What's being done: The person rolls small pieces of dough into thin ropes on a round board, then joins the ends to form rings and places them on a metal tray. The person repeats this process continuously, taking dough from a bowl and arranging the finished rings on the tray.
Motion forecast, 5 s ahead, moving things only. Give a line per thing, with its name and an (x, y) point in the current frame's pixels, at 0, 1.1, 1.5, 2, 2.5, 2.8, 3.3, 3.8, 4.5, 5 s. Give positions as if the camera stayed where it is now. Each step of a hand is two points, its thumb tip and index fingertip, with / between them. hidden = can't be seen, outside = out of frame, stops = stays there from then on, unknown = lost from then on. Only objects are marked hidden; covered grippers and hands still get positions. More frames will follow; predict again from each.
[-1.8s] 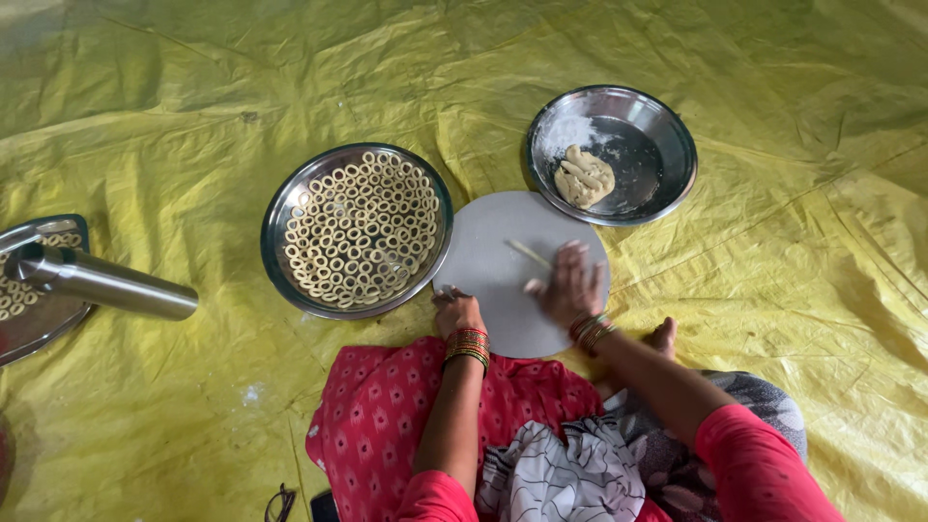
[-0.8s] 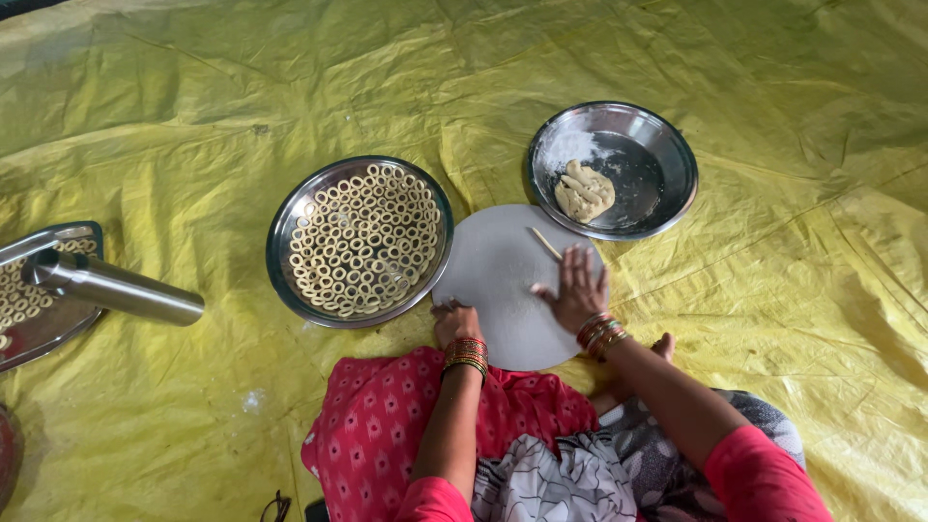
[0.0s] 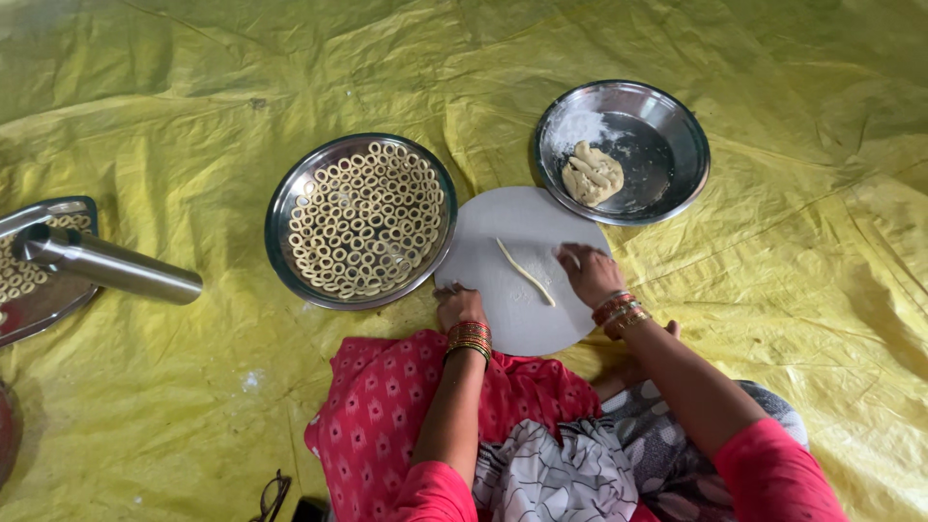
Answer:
thin dough rope: (525, 273) (547, 253) (522, 260) (569, 239) (548, 245) (548, 245) (548, 246) (548, 251) (538, 293) (534, 305)
left hand: (467, 307)/(451, 279) (466, 306)/(460, 287) (484, 325)/(460, 300) (465, 305)/(447, 284) (464, 306)/(454, 290) (462, 303)/(452, 287) (464, 304)/(456, 296) (458, 307)/(448, 285) (465, 315)/(454, 299) (461, 311)/(459, 313)
right hand: (559, 254)/(561, 246) (527, 276)/(561, 234) (492, 314)/(514, 261) (530, 284)/(569, 242) (549, 274)/(564, 245) (559, 275)/(566, 264) (564, 276)/(569, 265) (545, 259)/(547, 251) (592, 256)/(600, 244) (542, 294)/(555, 256)

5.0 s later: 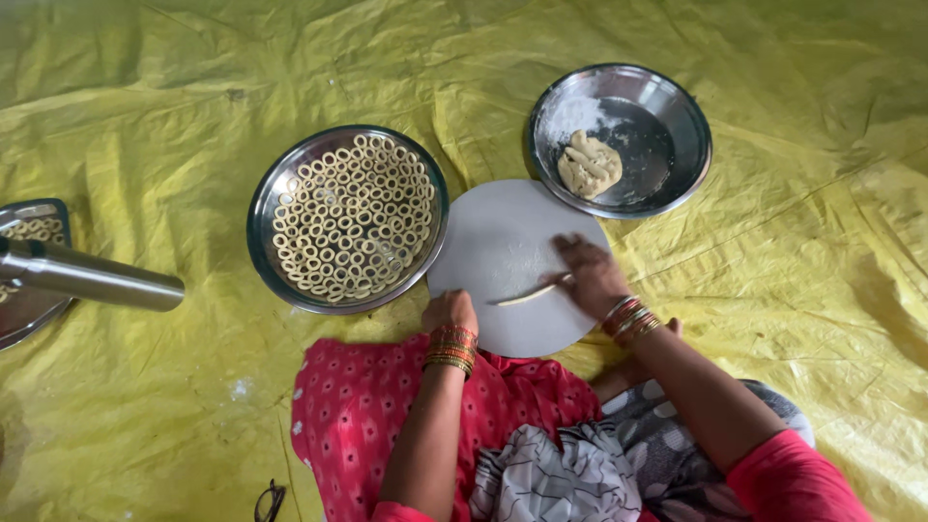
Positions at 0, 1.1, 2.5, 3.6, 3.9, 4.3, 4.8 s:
thin dough rope: (535, 293) (538, 260) (526, 296) (534, 310) (528, 302) (530, 285) (533, 290)
left hand: (460, 302)/(458, 304) (416, 245)/(421, 232) (475, 280)/(476, 267) (495, 305)/(499, 305) (516, 296)/(514, 286) (509, 282)/(510, 265) (529, 287)/(529, 268)
right hand: (544, 283)/(558, 242) (469, 285)/(493, 238) (506, 327)/(533, 276) (551, 303)/(553, 277) (531, 319)/(531, 297) (531, 306)/(534, 289) (532, 301)/(527, 292)

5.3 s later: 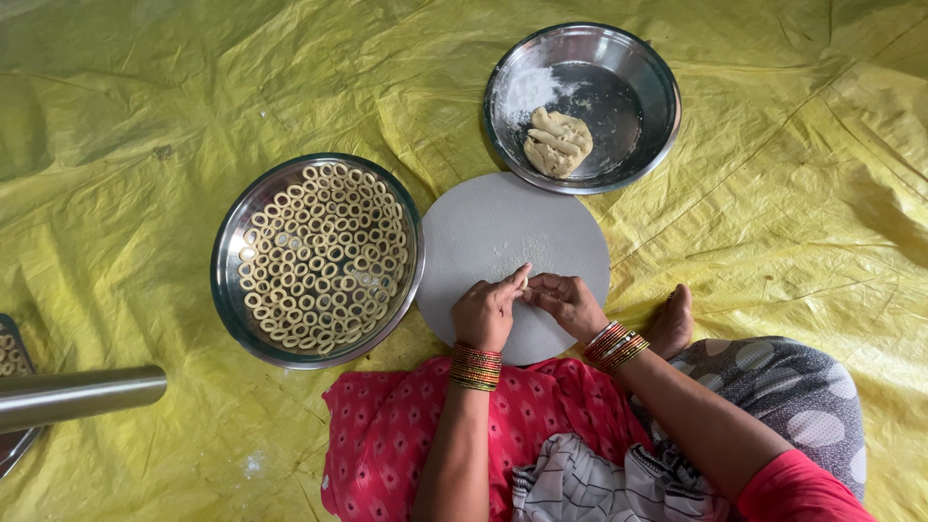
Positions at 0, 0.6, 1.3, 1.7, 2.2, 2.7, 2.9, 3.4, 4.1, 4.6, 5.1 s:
thin dough rope: (531, 291) (542, 273) (531, 265) stops
small dough ring: hidden (499, 273) (510, 285) (519, 288) (521, 287) (503, 281) (459, 263) (391, 232) stops
left hand: (514, 291)/(527, 261) (498, 281)/(486, 250) (517, 289)/(498, 259) (501, 279)/(502, 258) (517, 293)/(507, 264) (509, 288)/(498, 266) (461, 269)/(448, 249) (384, 234)/(384, 220) (399, 231)/(395, 213) (396, 232)/(389, 220) (395, 237)/(388, 226)
right hand: (530, 296)/(520, 290) (543, 279)/(536, 259) (540, 288)/(527, 262) (534, 289)/(520, 282) (535, 289)/(524, 281) (537, 288)/(524, 276) (527, 299)/(514, 289) (524, 310)/(509, 300) (523, 311)/(511, 303) (517, 318)/(505, 309) (518, 317)/(505, 309)

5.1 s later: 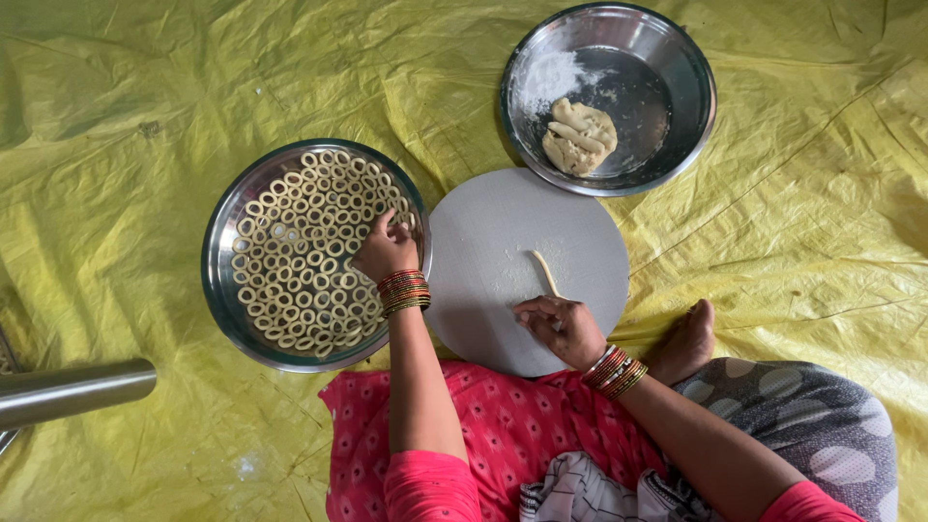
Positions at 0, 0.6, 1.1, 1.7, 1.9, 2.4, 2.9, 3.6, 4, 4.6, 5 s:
thin dough rope: (548, 273) (548, 273) (557, 291) (554, 322) (545, 325) (534, 300) (539, 292) (543, 301) (543, 299) (523, 300) (525, 302)
left hand: (403, 227)/(396, 215) (497, 241)/(501, 220) (522, 253)/(535, 244) (525, 304)/(517, 287) (519, 311)/(512, 286) (519, 304)/(499, 270) (525, 311)/(497, 270) (534, 324)/(500, 272) (527, 321)/(497, 272) (511, 294)/(486, 260) (517, 296)/(495, 262)
right hand: (530, 318)/(516, 309) (576, 268)/(571, 254) (554, 285)/(556, 266) (544, 305)/(542, 286) (538, 306)/(530, 292) (546, 278)/(539, 267) (553, 272)/(546, 258) (554, 272)/(548, 258) (557, 269)/(551, 256) (542, 292)/(531, 284) (540, 290)/(528, 292)

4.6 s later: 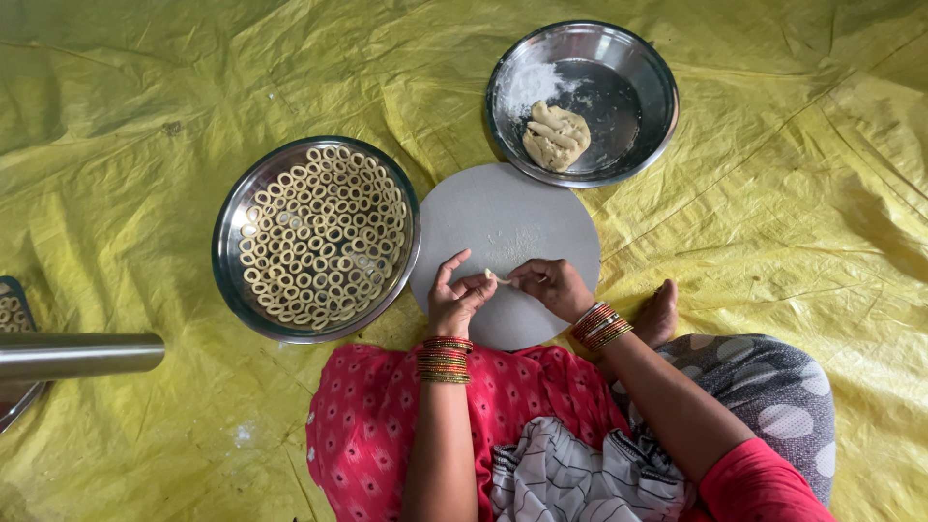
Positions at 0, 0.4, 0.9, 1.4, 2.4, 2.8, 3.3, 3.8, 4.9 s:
left hand: (493, 283)/(470, 253) (499, 286)/(479, 255) (503, 286)/(485, 257) (506, 290)/(496, 258) (499, 276)/(495, 259) (501, 283)/(495, 259) (502, 289)/(491, 268) stops
right hand: (522, 283)/(513, 277) (521, 281)/(510, 284) (522, 278)/(511, 278) (522, 278)/(511, 277) (533, 274)/(527, 262) (519, 282)/(505, 270) (533, 266)/(523, 258) (526, 278)/(512, 269) (520, 279)/(519, 268)

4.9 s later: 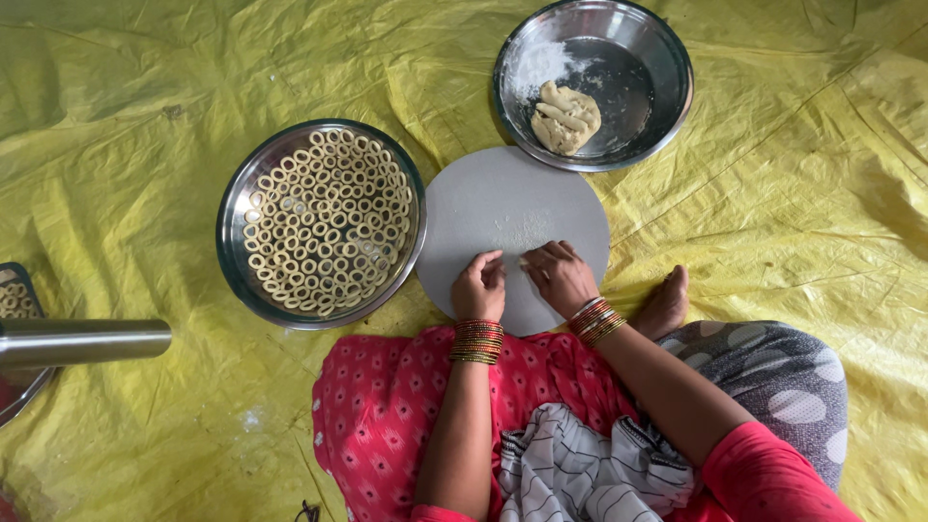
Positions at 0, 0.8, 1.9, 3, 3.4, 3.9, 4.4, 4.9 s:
thin dough rope: (522, 262) (538, 250) hidden hidden (540, 266) hidden hidden hidden
left hand: (501, 267)/(499, 253) (533, 327)/(464, 253) (525, 334)/(468, 251) stops
right hand: (528, 265)/(527, 255) (553, 263)/(537, 241) (504, 246)/(531, 200) (533, 207)/(577, 164) (542, 216)/(573, 176) (509, 268)/(533, 215) (505, 273)/(523, 215) (509, 265)/(524, 213)

